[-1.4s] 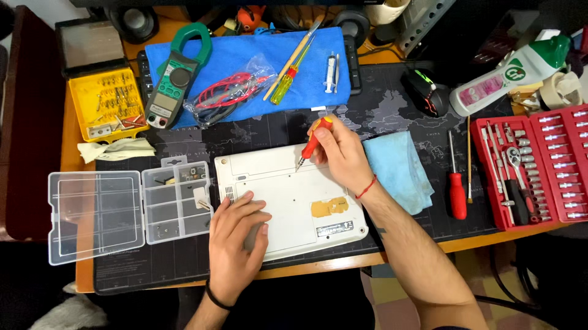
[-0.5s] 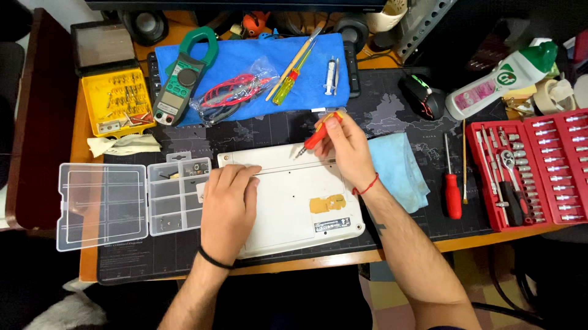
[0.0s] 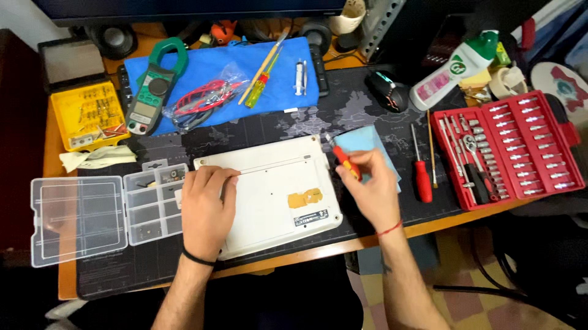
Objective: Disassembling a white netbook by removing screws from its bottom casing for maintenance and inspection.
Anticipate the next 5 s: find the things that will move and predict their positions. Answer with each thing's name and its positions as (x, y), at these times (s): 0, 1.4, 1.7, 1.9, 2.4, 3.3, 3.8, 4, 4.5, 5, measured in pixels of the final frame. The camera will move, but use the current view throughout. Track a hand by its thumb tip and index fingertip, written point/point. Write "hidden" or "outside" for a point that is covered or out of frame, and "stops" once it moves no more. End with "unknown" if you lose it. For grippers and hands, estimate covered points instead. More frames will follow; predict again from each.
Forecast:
red and yellow screwdriver: (345, 160) (361, 173) (360, 178) (359, 183) (357, 193) stops
left hand: (232, 178)/(236, 178) (236, 186)/(239, 174) (230, 178)/(237, 169) (229, 175)/(236, 171) (222, 174)/(226, 175) (216, 198)/(216, 193) (217, 219)/(220, 215) (214, 213)/(214, 212) (207, 211)/(212, 211) (208, 234)/(206, 207)
right hand: (339, 170)/(354, 162) (349, 172)/(349, 173) (314, 163)/(308, 160) (307, 167)/(306, 162) (301, 162)/(304, 160) (310, 159)/(308, 147) (321, 174)/(319, 149) (321, 170)/(322, 147) (325, 178)/(325, 168) (322, 179)/(323, 168)

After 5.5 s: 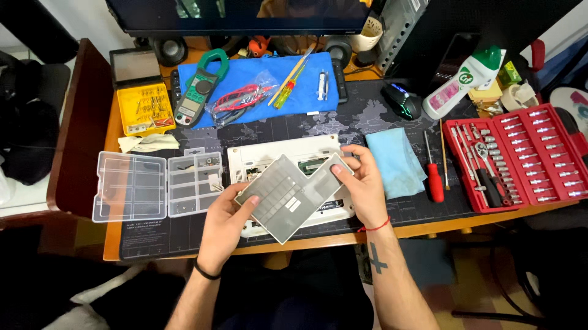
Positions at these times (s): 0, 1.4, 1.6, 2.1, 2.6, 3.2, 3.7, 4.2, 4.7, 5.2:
white netbook bottom cover panel: (288, 195) (294, 168) (293, 170) (288, 172) (286, 173) (291, 175) (287, 174) (293, 171) (302, 170) (301, 175)
left hand: (250, 202)/(252, 189) (243, 189)/(250, 170) (251, 186)/(248, 167) (248, 185)/(241, 173) (264, 191)/(238, 165) (252, 181)/(245, 161) (273, 188)/(238, 157) (264, 184)/(237, 151) (304, 207)/(287, 151) (301, 208)/(285, 149)
right hand: (335, 166)/(343, 149) (343, 194)/(340, 172) (343, 190)/(344, 176) (339, 189)/(338, 182) (330, 199)/(333, 195) (333, 202)/(337, 201) (328, 202)/(334, 205) (337, 200)/(339, 202) (343, 199)/(343, 202) (353, 195)/(349, 195)

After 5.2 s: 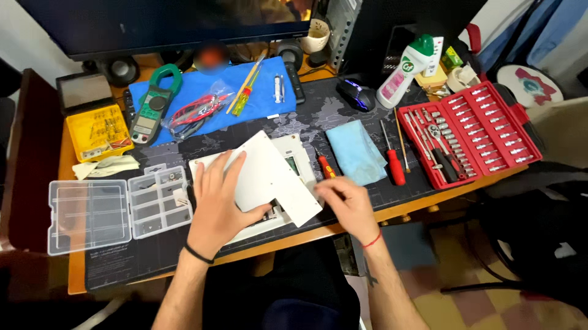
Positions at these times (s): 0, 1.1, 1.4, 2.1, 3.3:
red and yellow screwdriver: (325, 166) (325, 166) (325, 166) (325, 149) (278, 143)
white netbook bottom cover panel: (264, 177) (262, 174) (269, 172) (237, 181) (262, 180)
light blue folded cloth: (356, 152) (366, 134) (374, 140) (374, 140) (364, 132)
left hand: (269, 209)/(244, 153) (268, 206)/(240, 156) (272, 204)/(247, 152) (242, 216)/(213, 166) (266, 213)/(243, 164)
right hand: (318, 189)/(314, 190) (367, 156)/(368, 144) (337, 162)/(336, 157) (327, 157)/(324, 145) (346, 154)/(360, 132)

